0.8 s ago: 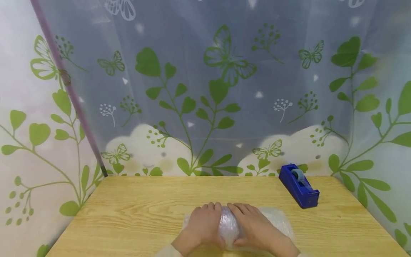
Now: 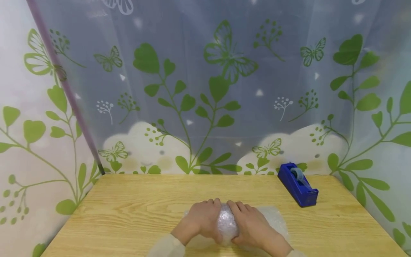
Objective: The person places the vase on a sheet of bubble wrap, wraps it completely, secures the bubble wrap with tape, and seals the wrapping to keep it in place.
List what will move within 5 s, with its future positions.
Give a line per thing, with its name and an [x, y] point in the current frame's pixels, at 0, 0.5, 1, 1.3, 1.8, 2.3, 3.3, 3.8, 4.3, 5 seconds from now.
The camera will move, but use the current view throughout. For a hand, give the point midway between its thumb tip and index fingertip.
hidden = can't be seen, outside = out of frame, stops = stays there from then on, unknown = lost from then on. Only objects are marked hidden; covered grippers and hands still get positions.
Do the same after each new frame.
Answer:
right hand: [228, 216] [229, 215] [229, 223] [229, 224] [228, 224] [227, 227] [233, 215] [221, 216] [223, 219] [226, 224]

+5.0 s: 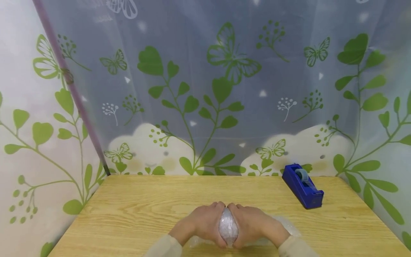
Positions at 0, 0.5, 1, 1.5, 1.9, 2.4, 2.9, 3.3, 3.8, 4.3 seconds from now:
right hand: [229, 225] [231, 226] [229, 226] [227, 227] [229, 227] [230, 229] [228, 218] [239, 201] [286, 181] [310, 185]

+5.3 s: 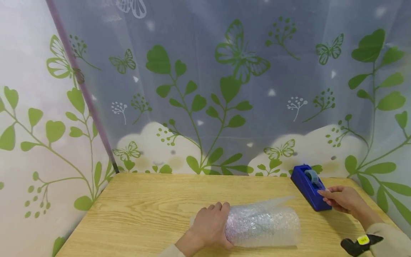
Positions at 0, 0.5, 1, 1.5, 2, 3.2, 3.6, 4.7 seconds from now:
strip of clear tape: hidden hidden hidden [318, 183] [321, 185] [324, 189] [331, 199] [331, 200]

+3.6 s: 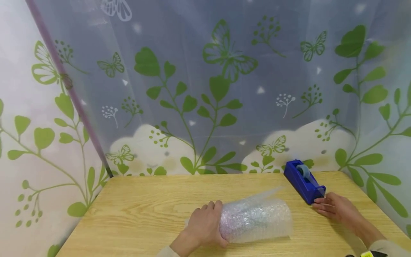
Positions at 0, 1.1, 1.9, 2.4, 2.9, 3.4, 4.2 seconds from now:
strip of clear tape: [322, 192] [322, 193] [323, 193] [322, 194] [320, 198] [317, 203] [289, 180]

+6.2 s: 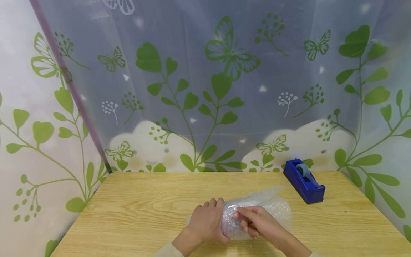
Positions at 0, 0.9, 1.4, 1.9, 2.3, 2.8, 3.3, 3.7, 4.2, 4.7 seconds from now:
right hand: [234, 210] [235, 211] [234, 213] [236, 216] [242, 214] [233, 194] [233, 203] [233, 207] [233, 211] [234, 214]

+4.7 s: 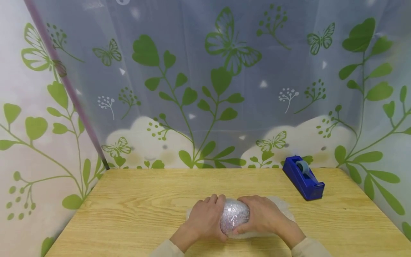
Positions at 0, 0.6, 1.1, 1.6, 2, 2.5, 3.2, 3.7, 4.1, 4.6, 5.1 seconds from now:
bubble-wrapped vase: [238, 218] [238, 217] [237, 217] [237, 215] [233, 209] [233, 210] [233, 210] [233, 210] [225, 211] [223, 210] [225, 208]
left hand: [224, 214] [225, 214] [225, 214] [225, 214] [223, 205] [228, 194] [227, 184] [226, 189] [221, 190] [217, 191] [217, 189]
right hand: [233, 211] [232, 202] [236, 214] [236, 209] [234, 204] [238, 196] [243, 210] [239, 212] [236, 204] [229, 196] [229, 191]

